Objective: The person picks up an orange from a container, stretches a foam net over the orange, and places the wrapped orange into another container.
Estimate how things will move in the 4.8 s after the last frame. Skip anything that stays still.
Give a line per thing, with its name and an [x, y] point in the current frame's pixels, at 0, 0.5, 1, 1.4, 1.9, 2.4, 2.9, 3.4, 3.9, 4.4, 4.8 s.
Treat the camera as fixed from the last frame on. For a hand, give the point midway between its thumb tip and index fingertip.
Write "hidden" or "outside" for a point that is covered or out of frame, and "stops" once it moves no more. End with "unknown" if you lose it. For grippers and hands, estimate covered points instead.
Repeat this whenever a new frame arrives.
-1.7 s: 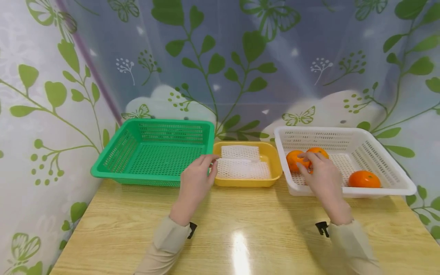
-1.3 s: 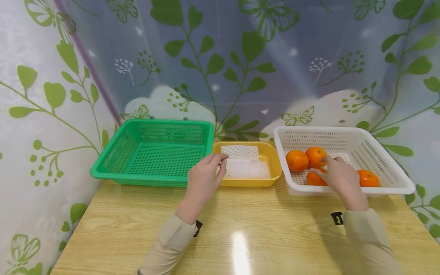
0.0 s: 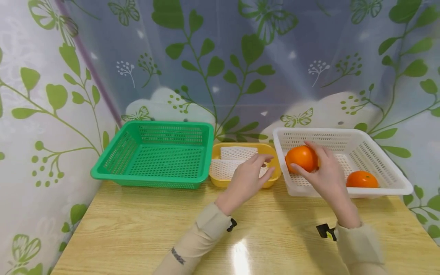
orange: [302, 160] [280, 163] [269, 166] [257, 176] [243, 192] [239, 200] [240, 205] stops
left hand: [271, 162] [275, 155] [266, 160] [258, 171] [244, 186] [240, 196] [241, 200] stops
right hand: [294, 154] [277, 160] [273, 159] [259, 170] [244, 185] [239, 194] [240, 198] [240, 196] [243, 164] [240, 165] [238, 168]

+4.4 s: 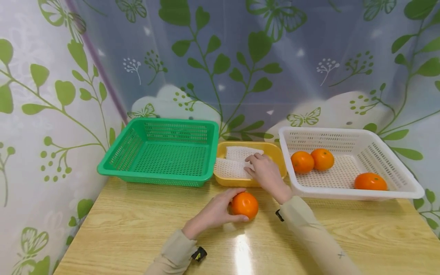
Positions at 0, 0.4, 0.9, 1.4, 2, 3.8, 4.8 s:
white foam net: [233, 169] [233, 169] [232, 168] [233, 164] [240, 150] [258, 176] [252, 188]
left hand: [246, 200] [246, 200] [246, 200] [246, 199] [246, 194] [245, 163] [243, 175]
right hand: [245, 164] [242, 167] [240, 170] [243, 163] [254, 151] [256, 169] [257, 176]

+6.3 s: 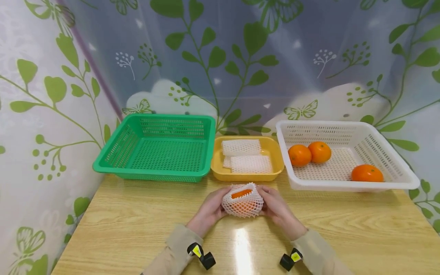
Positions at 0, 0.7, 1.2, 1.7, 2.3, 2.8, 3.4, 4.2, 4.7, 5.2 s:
orange: [243, 202] [241, 196] [242, 194] [241, 195] [243, 194] [241, 181] [246, 181] [241, 178] [244, 174] [235, 167]
white foam net: [243, 201] [241, 193] [242, 193] [240, 194] [242, 193] [240, 181] [246, 181] [242, 178] [244, 175] [235, 170]
left hand: [233, 185] [231, 177] [234, 173] unknown
right hand: [251, 185] [251, 178] [247, 180] [247, 179] [251, 179] [250, 172] [249, 174] [245, 176] [249, 174] [248, 173]

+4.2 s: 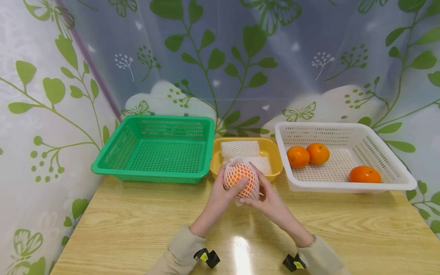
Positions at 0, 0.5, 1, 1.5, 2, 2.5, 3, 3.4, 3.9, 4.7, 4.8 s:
orange: [240, 180] [243, 176] [233, 169] [194, 140] [188, 148] [193, 157] stops
orange: [365, 176] [365, 176] [365, 176] [365, 176] [365, 176] [365, 176] [365, 176] [365, 176] [362, 175] [324, 154] [318, 153]
white foam net: [241, 180] [244, 177] [234, 173] [194, 143] [189, 152] [194, 159] [189, 160] stops
left hand: [241, 168] [242, 169] [233, 162] [196, 136] [190, 142] [194, 153] [194, 147] [192, 147] [190, 143] [215, 144] [222, 146]
right hand: [244, 178] [248, 175] [247, 175] [266, 168] [285, 159] [307, 153] [339, 151] [352, 164] [348, 170] [317, 146] [311, 146]

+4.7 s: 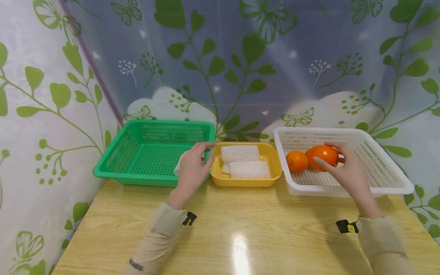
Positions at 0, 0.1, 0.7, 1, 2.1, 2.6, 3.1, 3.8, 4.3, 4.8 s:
orange: [322, 158] [316, 157] [271, 163] [259, 166] [244, 198] [243, 205] [241, 211] stops
white foam net: [250, 170] [250, 170] [250, 170] [250, 170] [250, 170] [250, 170] [250, 170] [250, 170] [246, 169] [240, 165]
left hand: [216, 149] [222, 151] [257, 163] [255, 160] [246, 194] [243, 199] [242, 204] stops
right hand: [315, 151] [310, 150] [270, 156] [263, 163] [244, 192] [243, 197] [241, 203] [249, 168] [248, 164] [247, 159]

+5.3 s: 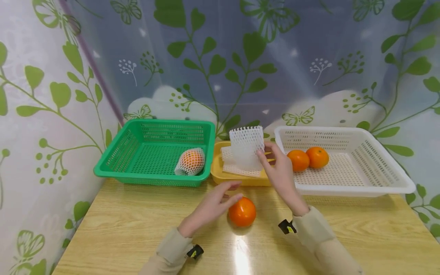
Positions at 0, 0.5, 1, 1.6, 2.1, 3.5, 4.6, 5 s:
white foam net: [247, 147] [251, 153] [247, 160] [250, 171] [247, 190] [245, 200] [243, 209] [240, 207]
left hand: [242, 186] [235, 169] [232, 163] [235, 165] [242, 174] [238, 187] [232, 195] [232, 192]
right hand: [257, 148] [258, 157] [251, 166] [250, 169] [246, 181] [255, 188] [254, 196] [252, 193]

